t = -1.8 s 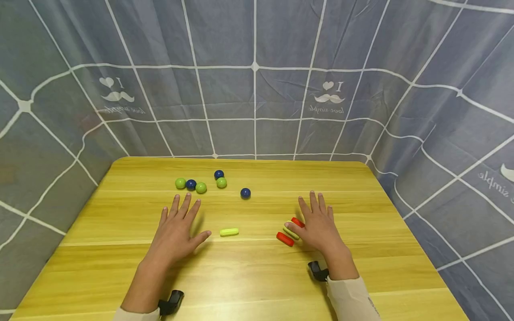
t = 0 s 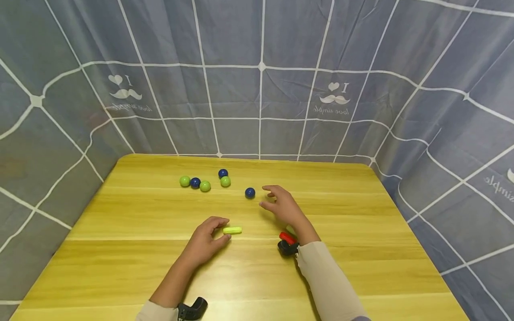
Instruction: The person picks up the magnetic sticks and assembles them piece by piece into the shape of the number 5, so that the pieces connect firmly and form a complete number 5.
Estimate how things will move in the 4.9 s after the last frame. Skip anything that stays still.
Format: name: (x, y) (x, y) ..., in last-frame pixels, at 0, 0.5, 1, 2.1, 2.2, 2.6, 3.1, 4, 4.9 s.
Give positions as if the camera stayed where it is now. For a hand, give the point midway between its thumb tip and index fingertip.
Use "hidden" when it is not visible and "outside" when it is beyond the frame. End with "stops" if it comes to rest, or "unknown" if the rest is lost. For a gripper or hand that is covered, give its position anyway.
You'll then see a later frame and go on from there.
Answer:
blue magnetic ball: (250, 193) (250, 193) (249, 192) (249, 197) (249, 199) (247, 208) (247, 214) (250, 220) (247, 225)
right hand: (258, 196) (249, 190) (245, 191) (245, 197) (245, 198) (242, 207) (243, 213) (244, 220) (242, 224)

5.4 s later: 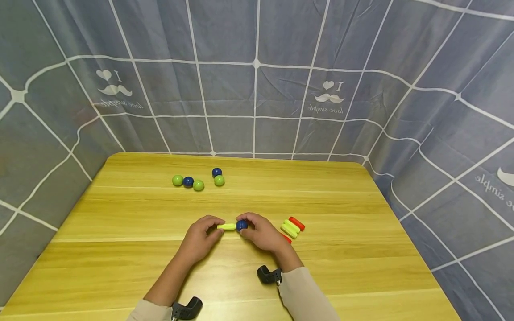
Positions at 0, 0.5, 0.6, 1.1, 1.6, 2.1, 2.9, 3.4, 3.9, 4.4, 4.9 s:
green magnetic ball: (219, 180) (219, 180) (219, 180) (219, 180) (219, 180) (219, 180) (219, 180) (228, 184) (227, 187) (223, 192) (221, 196)
left hand: (221, 227) (220, 227) (221, 227) (220, 227) (219, 225) (211, 214) (221, 183) (225, 183) (227, 187) (223, 191) (220, 195)

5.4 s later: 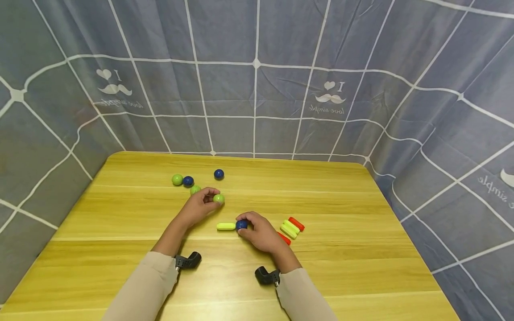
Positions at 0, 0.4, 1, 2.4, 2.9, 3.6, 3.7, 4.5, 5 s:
yellow magnetic stick: (226, 226) (226, 226) (226, 226) (233, 218) (242, 209) (247, 205) stops
blue magnetic ball: (242, 225) (242, 225) (242, 225) (248, 218) (257, 209) (260, 205) stops
green magnetic ball: (218, 199) (218, 205) (215, 211) (218, 218) (228, 209) (233, 204) stops
left hand: (217, 199) (216, 204) (214, 212) (217, 218) (227, 208) (232, 203) stops

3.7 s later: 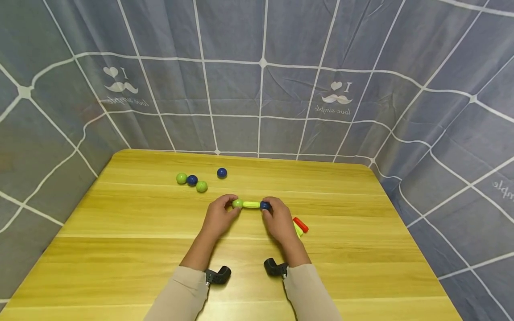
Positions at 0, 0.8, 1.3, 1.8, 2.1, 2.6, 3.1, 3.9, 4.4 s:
red magnetic stick: (290, 241) (290, 241) (290, 241) (284, 236) (279, 234) (277, 236) (274, 238) (262, 227) (251, 221)
right hand: (261, 205) (278, 215) (283, 231) (279, 240) (277, 239) (273, 240) (270, 242) (259, 229) (249, 220)

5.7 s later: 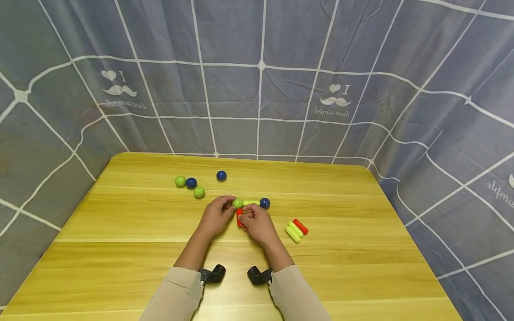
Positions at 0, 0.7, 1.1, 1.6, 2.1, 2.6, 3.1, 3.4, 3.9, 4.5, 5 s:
left hand: (232, 204) (232, 204) (232, 204) (232, 204) (232, 204) (233, 204) (232, 204) (232, 203) (217, 196) (197, 191) (199, 192)
right hand: (237, 215) (237, 214) (238, 213) (254, 199) (250, 206) stops

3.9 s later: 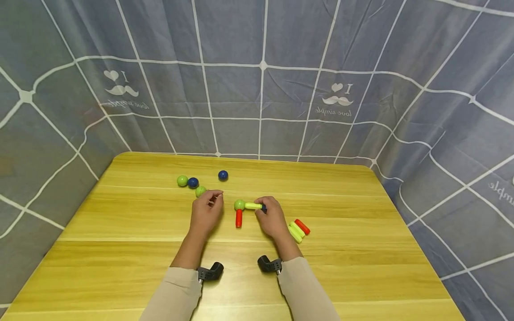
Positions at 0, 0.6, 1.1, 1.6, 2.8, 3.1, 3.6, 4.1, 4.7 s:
green magnetic ball: (201, 192) (202, 192) (202, 192) (208, 196) (219, 209) (221, 215) (228, 226) (232, 231) (238, 232)
left hand: (219, 195) (199, 191) (201, 192) (206, 195) (220, 207) (222, 214) (229, 227) (232, 233) (233, 233)

